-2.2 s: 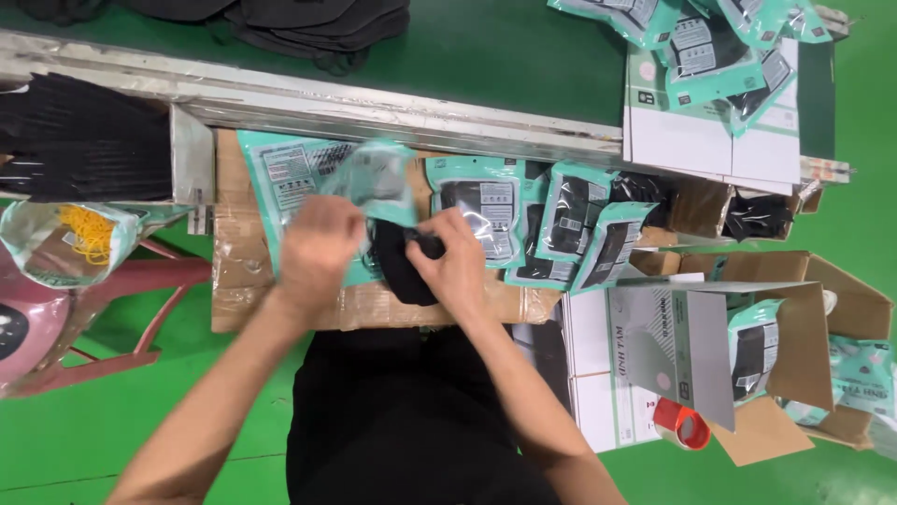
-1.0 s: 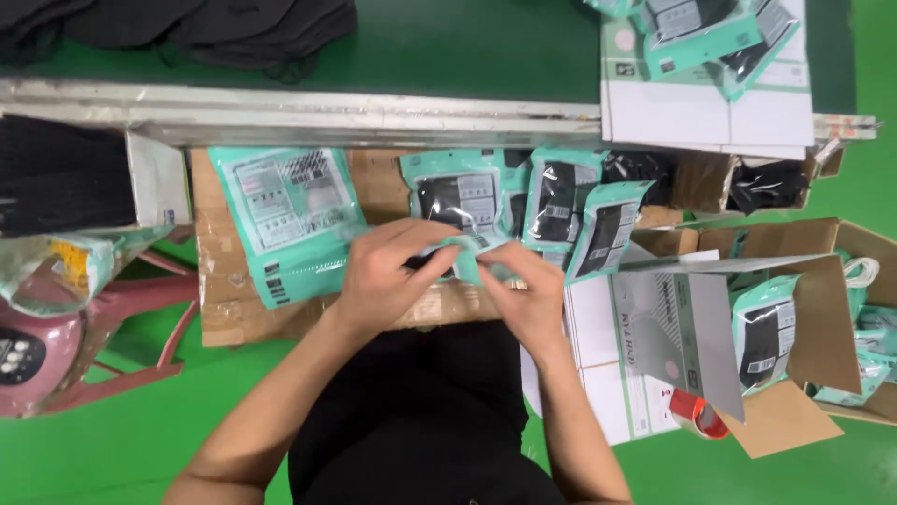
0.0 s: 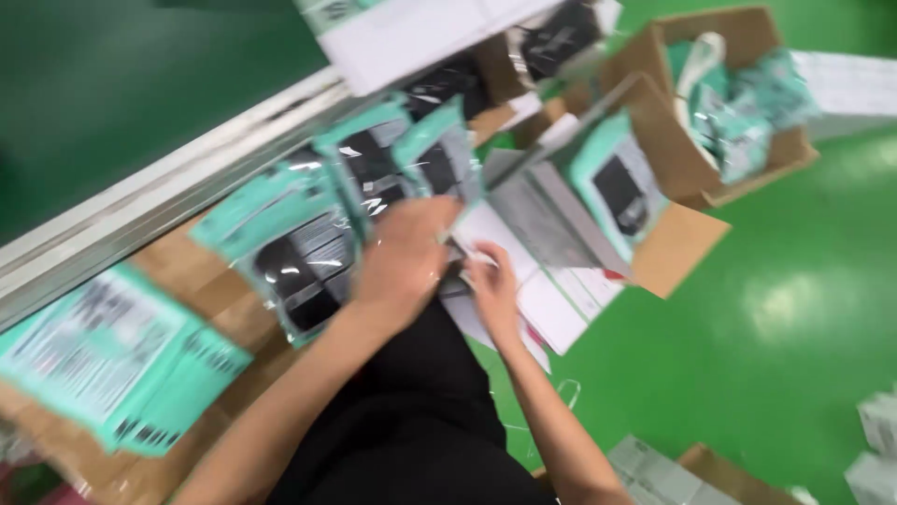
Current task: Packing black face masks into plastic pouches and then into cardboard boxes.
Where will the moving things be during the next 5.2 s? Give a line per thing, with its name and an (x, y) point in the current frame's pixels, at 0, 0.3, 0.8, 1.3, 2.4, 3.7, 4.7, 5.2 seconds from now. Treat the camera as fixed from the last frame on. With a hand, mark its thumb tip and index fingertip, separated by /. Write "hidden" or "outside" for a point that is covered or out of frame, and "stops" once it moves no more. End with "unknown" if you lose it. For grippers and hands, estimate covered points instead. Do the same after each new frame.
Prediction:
white printed cardboard box: (596, 196) (597, 190) (620, 228) (581, 238) (574, 229) (570, 210) (546, 232) (548, 208)
orange tape dispenser: (614, 272) (614, 272) (614, 272) (614, 272) hidden (676, 197) (582, 212) (586, 200)
left hand: (440, 253)/(449, 215) (601, 236)/(601, 233) (609, 210)/(642, 176) (617, 246)/(631, 221) (569, 197)/(570, 160) (548, 176)/(558, 161) (500, 180)/(490, 180) (569, 229)/(547, 136)
right hand: (475, 270)/(486, 247) (690, 271)/(707, 257) (604, 256)/(601, 211) (646, 270)/(638, 243) (478, 117)/(470, 96) (722, 197)/(696, 198) (607, 199)/(606, 210) (621, 202)/(616, 211)

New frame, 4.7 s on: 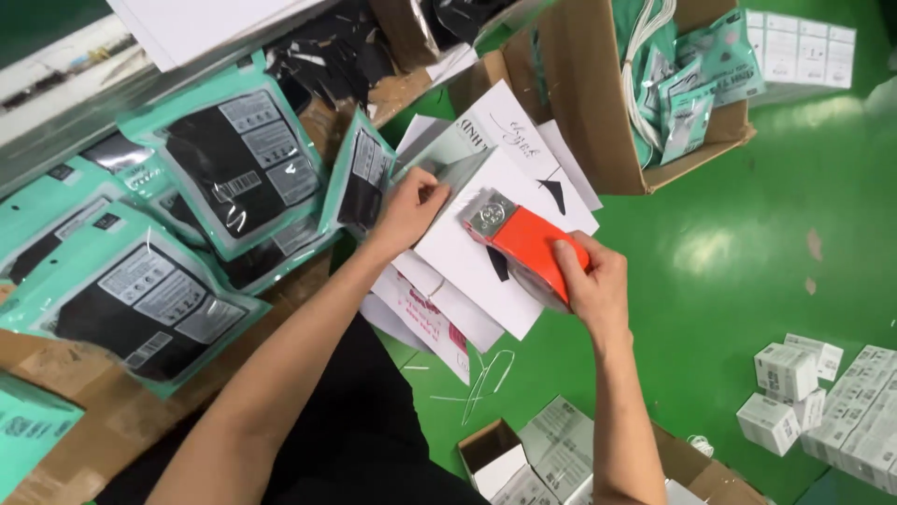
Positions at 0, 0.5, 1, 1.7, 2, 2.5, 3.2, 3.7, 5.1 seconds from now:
white printed cardboard box: (491, 252) (487, 238) (497, 217) outside (580, 1) stops
orange tape dispenser: (530, 250) (543, 241) (587, 306) (873, 185) (601, 254) (581, 288) (614, 302) hidden (651, 288)
white printed cardboard box: (505, 154) (505, 154) (505, 154) (505, 154) (505, 223) (556, 152) (606, 211) (564, 243) (525, 226)
left hand: (439, 188)/(427, 184) (508, 273)/(494, 157) (540, 333)/(552, 286) (641, 10)/outside (487, 166)/(484, 131) (508, 158)/(508, 146) (545, 375)/(598, 293) (515, 330)/(545, 285) (605, 243)/(588, 258)
right hand: (560, 243)/(558, 253) (575, 253)/(570, 257) (582, 309)/(602, 312) (834, 212)/(807, 187) (623, 267)/(621, 243) (570, 305)/(572, 294) (713, 163)/(726, 126) (639, 249)/(702, 222) (720, 304)/(667, 291)

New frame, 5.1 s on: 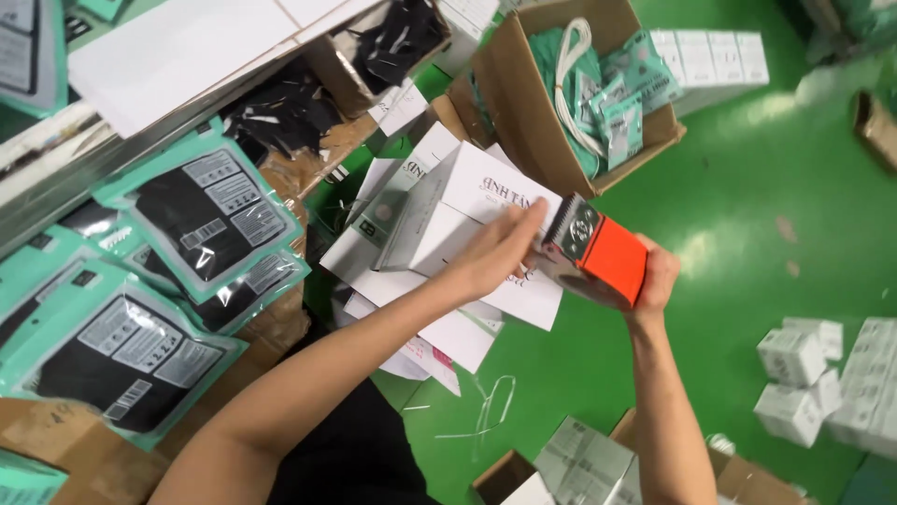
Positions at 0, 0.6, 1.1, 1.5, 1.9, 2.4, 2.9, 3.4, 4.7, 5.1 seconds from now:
teal plastic mask pouch: (119, 358) (119, 358) (119, 358) (119, 358) (119, 358) (119, 358) (119, 358) (119, 358) (211, 374) hidden
orange tape dispenser: (596, 252) (524, 224) (499, 246) (607, 315) (555, 251) (555, 266) (555, 279) stops
white printed cardboard box: (476, 224) (467, 238) (510, 255) (523, 232) (526, 232) (531, 159) (477, 312) (429, 345) (429, 345) (415, 275)
bunch of filled teal pouches: (196, 231) (196, 231) (196, 231) (196, 231) (196, 231) (196, 231) (196, 231) (196, 231) (197, 319) (646, 200)
left hand: (538, 218)/(530, 236) (415, 223)/(390, 181) (449, 281)/(461, 170) (512, 274)/(543, 250) (566, 259)/(572, 224) (358, 211)/(377, 192) (492, 344)/(507, 257) (213, 402)/(130, 381) (165, 437)/(101, 356) (423, 401)/(435, 331)
right hand: (661, 254)/(617, 255) (571, 203)/(556, 218) (567, 240)/(560, 246) (635, 318)/(645, 320) (541, 262)/(548, 251) (535, 280)/(524, 286) (566, 329)/(596, 283) (458, 354)/(456, 350) (208, 417)/(232, 309) (662, 287)/(657, 214)

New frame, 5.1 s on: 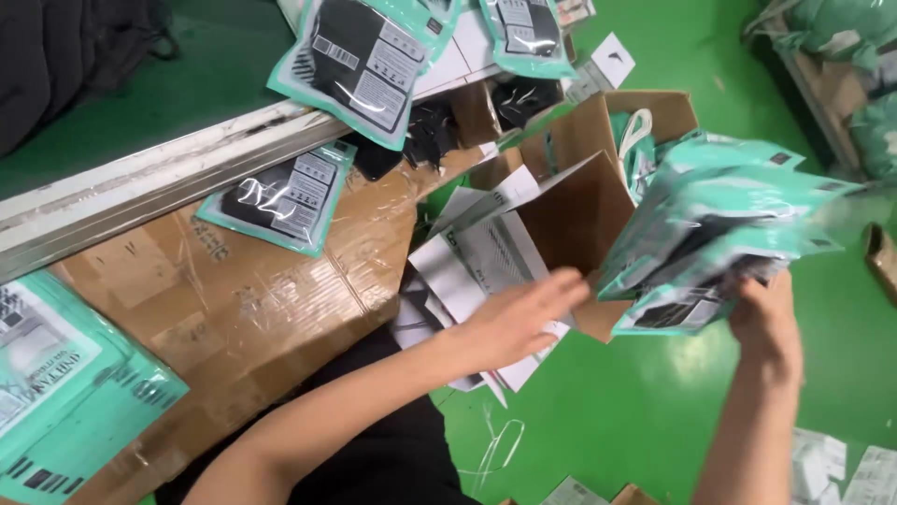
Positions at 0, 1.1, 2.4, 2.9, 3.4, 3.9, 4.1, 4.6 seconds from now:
white printed cardboard box: (554, 245) (564, 284) stops
bunch of filled teal pouches: (715, 231) (608, 259) hidden hidden hidden hidden hidden hidden
stack of black face masks: hidden outside (242, 317) (206, 314) (92, 444) (170, 398) (165, 342) (195, 353)
teal plastic mask pouch: (42, 358) (42, 358) (42, 358) outside outside (120, 318) (84, 295) (233, 326)
left hand: (552, 336)/(576, 279) (166, 95)/(93, 22) (276, 340)/(197, 269) (2, 447)/outside outside (85, 420)/(43, 397) (141, 371)/(126, 357) (215, 381)/(193, 343)
right hand: (737, 278)/(731, 233) (623, 271)/(625, 250) (264, 344)/(268, 268) (242, 285)/(246, 258) (101, 400)/(105, 382) (186, 345)/(194, 318) (238, 336)/(248, 323) (280, 338)/(280, 311)

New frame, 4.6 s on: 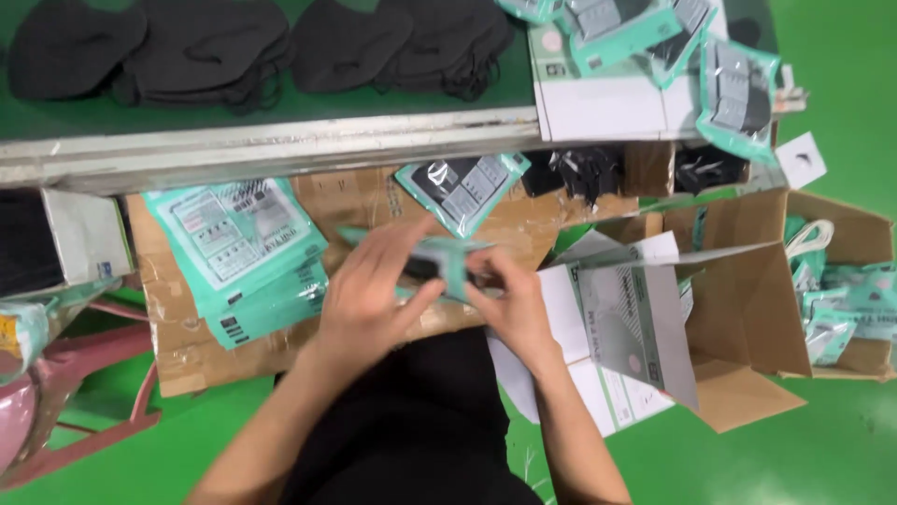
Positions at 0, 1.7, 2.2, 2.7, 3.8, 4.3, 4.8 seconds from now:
teal plastic mask pouch: (421, 262) hidden (689, 307) stops
stack of black face masks: (399, 45) (418, 57) (471, 75) (419, 265) (369, 281) (378, 258) (406, 280)
teal plastic mask pouch: (235, 236) (235, 236) (235, 236) (235, 236) (282, 237) (293, 220) (388, 275)
left hand: (443, 286)/(439, 253) (365, 75)/(370, 44) (437, 101)/(444, 78) (397, 274)/(383, 230) (315, 284)/(313, 275) (357, 269)/(351, 266) (416, 299)/(415, 263)

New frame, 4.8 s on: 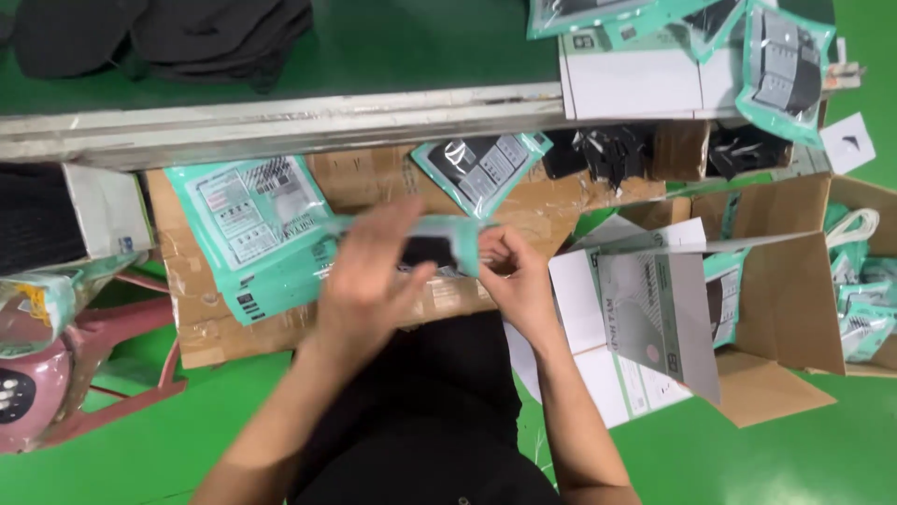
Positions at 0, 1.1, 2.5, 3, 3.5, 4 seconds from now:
stack of black face masks: (425, 252) (470, 230) hidden hidden hidden hidden
teal plastic mask pouch: (406, 245) (485, 224) hidden hidden hidden hidden
bunch of filled teal pouches: hidden hidden (455, 74) (450, 139) (436, 237) (442, 194)
left hand: (435, 271)/(434, 234) (476, 252)/(463, 202) (398, 83)/(429, 82) (419, 168)/(417, 144) (413, 275)/(393, 201) (419, 243)/(407, 188)
right hand: (466, 259)/(472, 240) (563, 131)/(569, 128) outside (557, 158)/(551, 146) (461, 283)/(492, 197) (480, 246)/(541, 150)

